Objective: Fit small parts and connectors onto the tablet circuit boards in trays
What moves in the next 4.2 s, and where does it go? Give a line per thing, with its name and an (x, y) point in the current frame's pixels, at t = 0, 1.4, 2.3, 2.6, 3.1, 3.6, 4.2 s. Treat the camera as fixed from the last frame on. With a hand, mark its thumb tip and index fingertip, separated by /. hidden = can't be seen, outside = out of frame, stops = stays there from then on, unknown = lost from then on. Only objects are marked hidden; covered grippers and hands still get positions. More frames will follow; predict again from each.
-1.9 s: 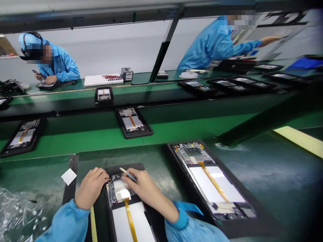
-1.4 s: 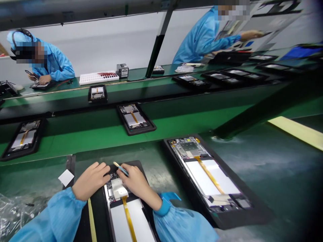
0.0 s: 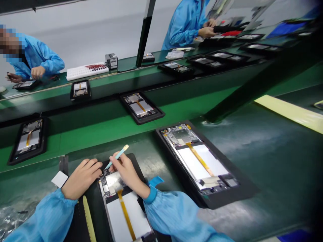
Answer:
light blue tweezers with yellow end: (117, 157) (115, 162) (119, 159) (114, 163) (114, 165) (118, 162) (118, 162)
left hand: (100, 171)/(99, 175) (97, 180)/(103, 176) (97, 180)/(104, 177) (97, 180)/(98, 173) (98, 174)/(99, 176) (99, 173)/(100, 178) (101, 174)/(100, 178)
right hand: (111, 156)/(113, 160) (109, 162)/(114, 161) (113, 157)/(117, 157) (108, 163)/(113, 162) (107, 167)/(110, 166) (111, 162)/(116, 162) (111, 161)/(116, 162)

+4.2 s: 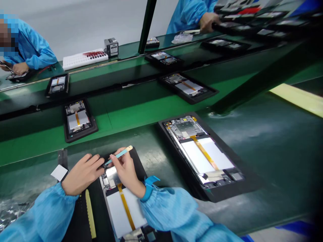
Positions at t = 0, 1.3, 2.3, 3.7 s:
left hand: (100, 167)/(99, 171) (24, 226)/(22, 221) (96, 175)/(98, 175) (101, 177)/(105, 168)

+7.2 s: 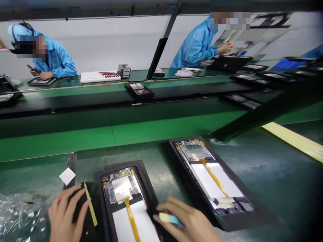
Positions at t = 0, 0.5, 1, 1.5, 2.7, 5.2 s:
light blue tweezers with yellow end: (172, 219) (110, 183) (111, 179) (111, 178) stops
black sheet of small adhesive pads: (84, 210) (71, 204) stops
left hand: (85, 202)/(84, 189) (103, 188)/(102, 184) (103, 180)/(102, 184) (100, 182)/(104, 183) (100, 182)/(102, 182) (59, 212)/(53, 210)
right hand: (158, 215)/(155, 215) (108, 184)/(104, 180) (108, 178)/(104, 178) (109, 177)/(105, 178) (107, 177)/(106, 178) (108, 183)/(109, 184)

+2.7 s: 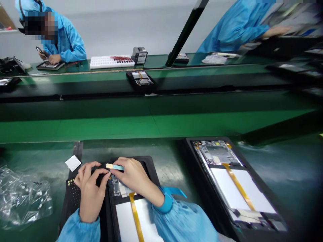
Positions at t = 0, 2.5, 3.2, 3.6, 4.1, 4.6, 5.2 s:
light blue tweezers with yellow end: (116, 167) (117, 168) (115, 163) (114, 162) (115, 160) (113, 161) (114, 167)
left hand: (105, 172)/(107, 173) (64, 196)/(58, 193) (106, 173)/(107, 164) (107, 174)/(107, 165) (108, 174)/(107, 165) stops
right hand: (112, 168)/(111, 170) (113, 174)/(114, 175) (112, 175)/(112, 173) (111, 176)/(112, 173) (112, 173)/(112, 173) stops

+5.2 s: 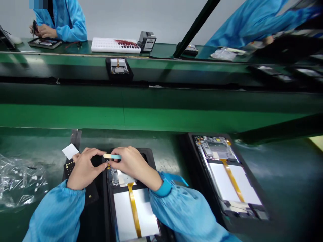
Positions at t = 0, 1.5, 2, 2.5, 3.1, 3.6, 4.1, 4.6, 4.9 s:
light blue tweezers with yellow end: (113, 157) hidden hidden (135, 185) (125, 150) (126, 152) (127, 153) stops
black sheet of small adhesive pads: (89, 192) hidden hidden (95, 225) (87, 176) stops

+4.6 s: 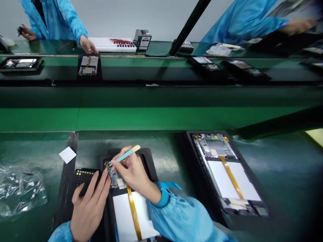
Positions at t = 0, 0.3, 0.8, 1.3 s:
light blue tweezers with yellow end: (124, 156) (124, 157) (126, 153) (132, 148)
left hand: (101, 191)/(112, 178) (101, 191)/(111, 180) (107, 190)/(112, 175) (63, 153)/(55, 146)
right hand: (112, 161)/(119, 157) (113, 160)/(119, 158) (114, 158)/(123, 154) (121, 150)/(126, 145)

